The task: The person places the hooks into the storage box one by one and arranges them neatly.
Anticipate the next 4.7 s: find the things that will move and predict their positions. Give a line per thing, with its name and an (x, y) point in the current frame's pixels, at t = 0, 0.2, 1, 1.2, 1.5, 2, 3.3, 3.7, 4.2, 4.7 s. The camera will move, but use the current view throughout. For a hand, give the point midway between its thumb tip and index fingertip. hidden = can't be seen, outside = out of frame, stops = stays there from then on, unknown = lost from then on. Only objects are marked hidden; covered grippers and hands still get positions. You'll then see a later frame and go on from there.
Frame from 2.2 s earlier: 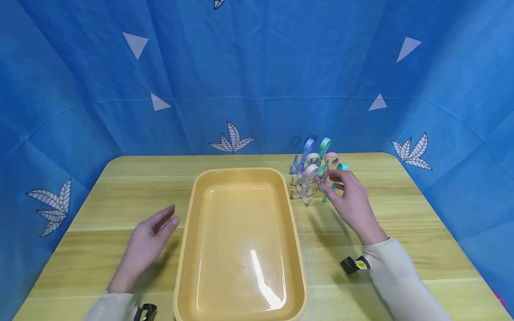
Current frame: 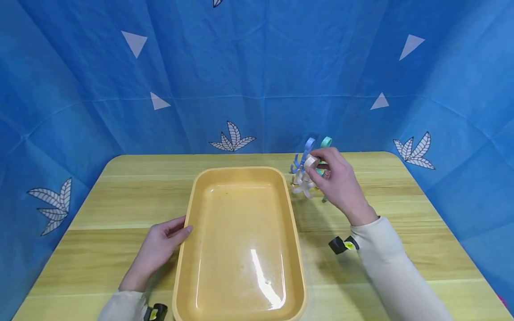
beige plastic claw hook: (304, 180) (302, 179) (276, 178) (271, 177) (262, 181) (250, 181) (229, 191) stops
right hand: (310, 162) (306, 159) (276, 160) (268, 159) (258, 163) (244, 162) (225, 176) (228, 171) (241, 170) (267, 172)

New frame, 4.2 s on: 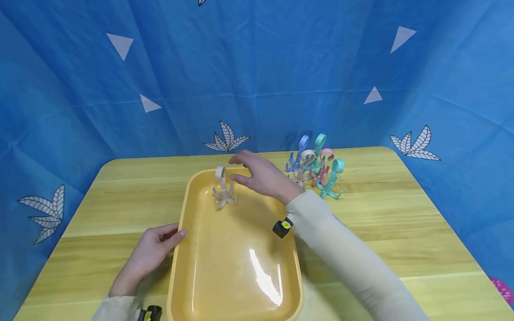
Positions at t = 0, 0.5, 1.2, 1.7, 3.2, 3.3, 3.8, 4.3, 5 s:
teal plastic claw hook: (333, 180) (333, 180) (333, 180) (333, 180) (326, 178) (326, 179) (331, 177) (327, 181) (312, 179)
right hand: (232, 170) (258, 171) (299, 167) (329, 160) (336, 163) (336, 164) (343, 162) (337, 164) (321, 160)

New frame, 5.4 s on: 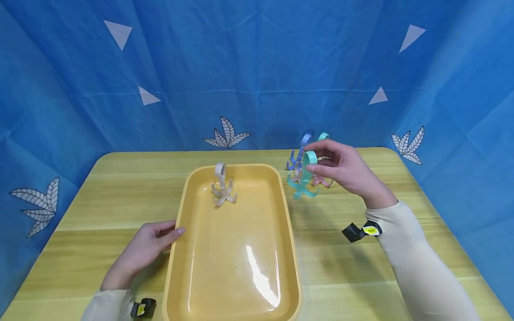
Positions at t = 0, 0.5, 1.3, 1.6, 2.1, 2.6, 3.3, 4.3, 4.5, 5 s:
teal plastic claw hook: (304, 179) (293, 176) (271, 176) (263, 180) (257, 184) stops
right hand: (308, 159) (293, 157) (270, 161) (261, 164) (254, 169) (253, 172) (260, 162) (287, 155) (296, 154) (320, 146)

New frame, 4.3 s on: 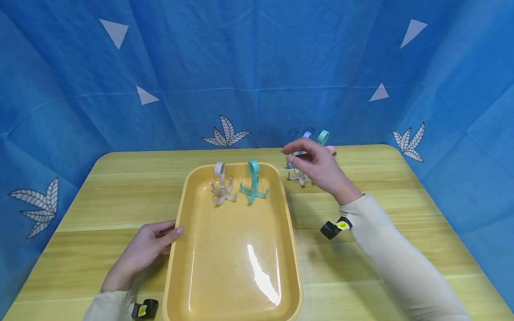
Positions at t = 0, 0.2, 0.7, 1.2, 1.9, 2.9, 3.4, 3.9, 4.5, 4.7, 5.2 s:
pink plastic claw hook: (331, 151) (331, 151) (331, 151) (331, 151) (324, 168) (330, 167) (332, 171) (337, 174) (327, 185) (325, 186) (312, 189)
right hand: (287, 154) (296, 152) (320, 144) (327, 141) (330, 147) (337, 144) (339, 147) (346, 152) (336, 161) (332, 163) (315, 167)

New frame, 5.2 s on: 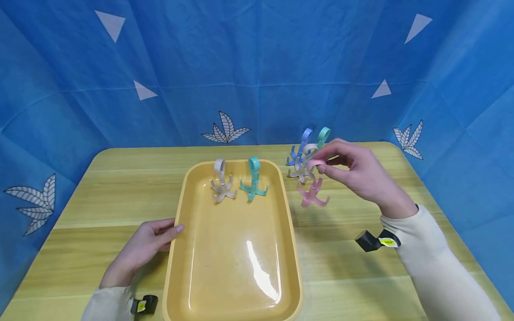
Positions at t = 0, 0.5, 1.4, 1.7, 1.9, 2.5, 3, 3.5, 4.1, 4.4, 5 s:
pink plastic claw hook: (313, 187) (287, 191) (250, 202) (245, 203) (238, 206) (222, 215) stops
right hand: (316, 164) (289, 171) (245, 182) (237, 185) (230, 188) (215, 199) (215, 193) (230, 188) (246, 179) (259, 171) (295, 157)

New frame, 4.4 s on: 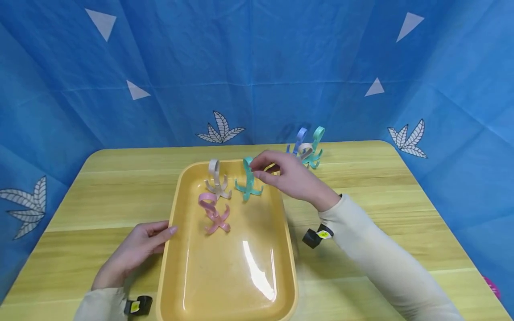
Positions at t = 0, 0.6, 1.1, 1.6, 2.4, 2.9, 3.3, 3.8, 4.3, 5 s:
beige plastic claw hook: (304, 152) (304, 152) (304, 152) (304, 152) (300, 166) (300, 171) (300, 175) (295, 174) (292, 176) hidden
right hand: (254, 172) (289, 157) (300, 150) (302, 147) (307, 148) (307, 149) (306, 154) (310, 153) (310, 155) (303, 163)

